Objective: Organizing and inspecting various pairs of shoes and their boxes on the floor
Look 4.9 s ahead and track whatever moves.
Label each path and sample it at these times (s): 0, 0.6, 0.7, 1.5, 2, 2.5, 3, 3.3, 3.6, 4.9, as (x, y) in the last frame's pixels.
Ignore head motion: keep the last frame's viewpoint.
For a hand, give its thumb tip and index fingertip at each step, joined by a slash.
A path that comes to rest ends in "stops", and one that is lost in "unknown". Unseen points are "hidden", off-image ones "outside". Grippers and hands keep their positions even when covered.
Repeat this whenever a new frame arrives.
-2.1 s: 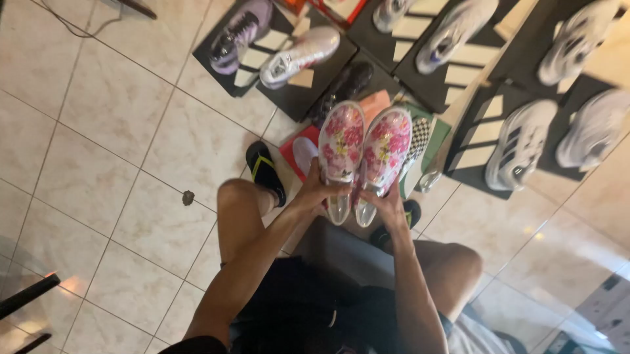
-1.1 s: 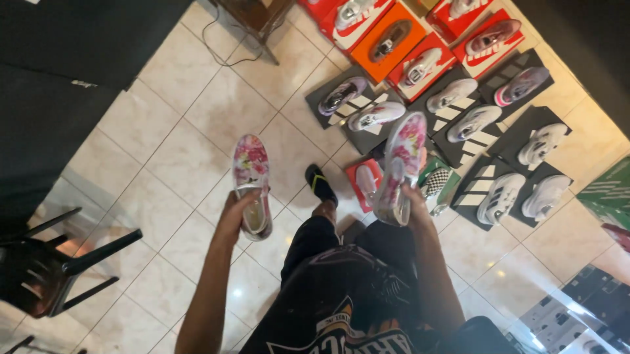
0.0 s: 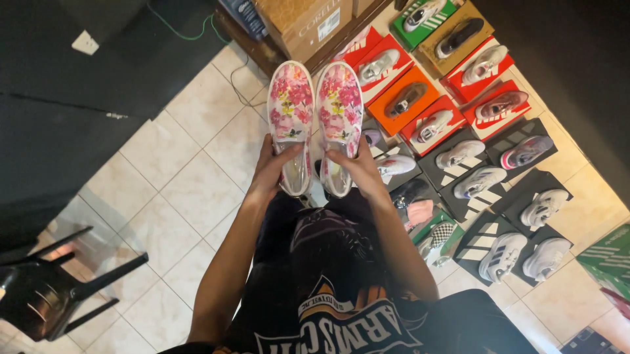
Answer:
pink floral slip-on shoe: (291, 122) outside outside outside outside outside outside outside outside outside
pink floral slip-on shoe: (339, 124) outside outside outside outside outside outside outside outside outside
left hand: (308, 141)/(273, 130) (327, 19)/(304, 4) (326, 10)/outside outside outside outside outside outside outside outside
right hand: (320, 152)/(341, 134) (319, 20)/(350, 24) outside/(352, 2) outside outside outside outside outside outside outside

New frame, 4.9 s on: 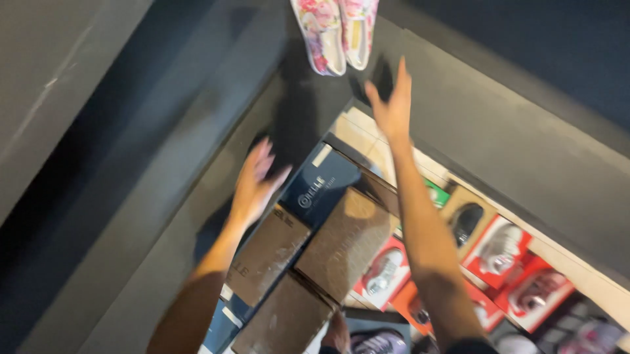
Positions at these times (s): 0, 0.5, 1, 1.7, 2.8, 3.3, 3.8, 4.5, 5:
right hand: (365, 89)/(402, 63) outside outside outside outside outside outside outside outside

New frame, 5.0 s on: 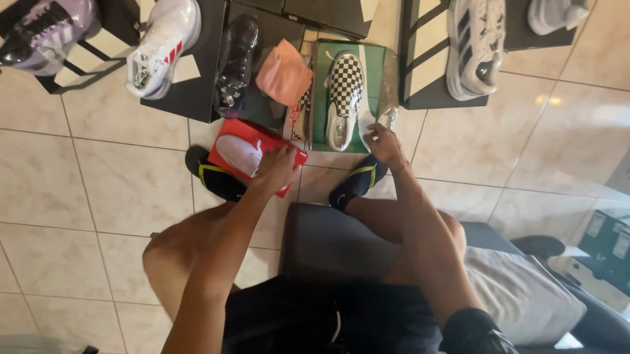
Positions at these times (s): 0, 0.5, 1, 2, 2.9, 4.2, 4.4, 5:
black and white checkered slip-on shoe: (299, 111) (299, 111) (304, 112) (306, 105) (204, 236) hidden hidden hidden
black and white checkered slip-on shoe: (344, 98) (344, 98) (342, 108) (354, 100) (317, 172) hidden hidden hidden
left hand: (299, 170)/(293, 156) (307, 160)/(297, 144) (308, 136)/(286, 135) (306, 123)/(291, 127) (227, 222)/(220, 191) unknown
right hand: (366, 139)/(368, 132) (351, 133)/(359, 127) (336, 136)/(356, 121) (336, 128)/(361, 118) (294, 254)/(329, 196) unknown

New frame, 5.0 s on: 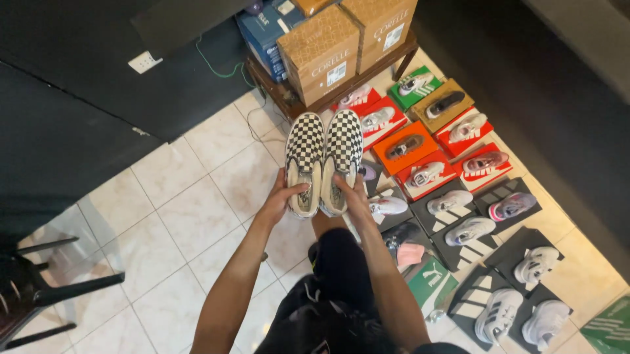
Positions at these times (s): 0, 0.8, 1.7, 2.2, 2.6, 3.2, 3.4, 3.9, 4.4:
black and white checkered slip-on shoe: (304, 162) (304, 57) (326, 3) outside outside outside outside outside outside
black and white checkered slip-on shoe: (342, 159) (343, 65) (363, 10) outside outside outside outside outside outside
left hand: (316, 186)/(293, 164) (308, 82)/(293, 67) (325, 27)/(320, 8) (327, 14)/outside outside outside outside outside outside
right hand: (330, 176)/(343, 169) (328, 78)/(346, 84) (337, 23)/(361, 28) (344, 12)/(370, 7) outside outside outside outside outside

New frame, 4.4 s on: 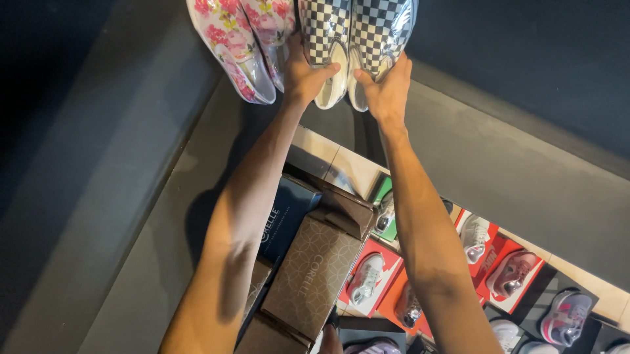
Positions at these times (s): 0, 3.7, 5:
left hand: (333, 68)/(305, 32) outside outside
right hand: (358, 75)/(391, 45) outside outside

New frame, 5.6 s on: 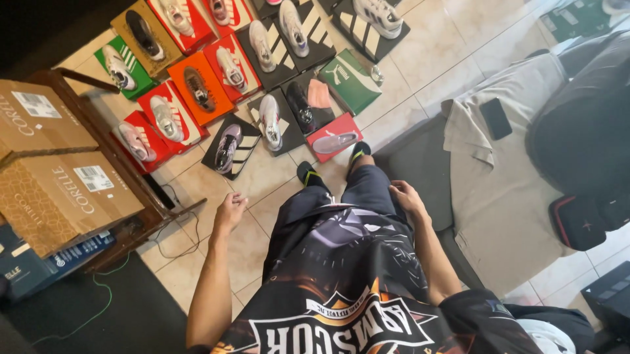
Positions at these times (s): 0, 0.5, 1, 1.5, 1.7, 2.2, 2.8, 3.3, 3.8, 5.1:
left hand: (249, 201)/(240, 197) (284, 241)/(276, 241) (315, 179)/(307, 193) (349, 194)/(345, 207) (354, 195)/(355, 209) (345, 219)/(345, 229) (351, 223)/(355, 231) (345, 211)/(348, 217) (315, 181)/(321, 187) (224, 147)/(220, 147)
right hand: (388, 188)/(390, 183) (402, 156)/(404, 156) (408, 118)/(407, 116) (399, 91)/(398, 89) (390, 90)/(389, 88) (361, 91)/(360, 91) (301, 98)/(305, 97) (295, 89)/(298, 92) (287, 96)/(288, 97) (218, 135)/(213, 126)

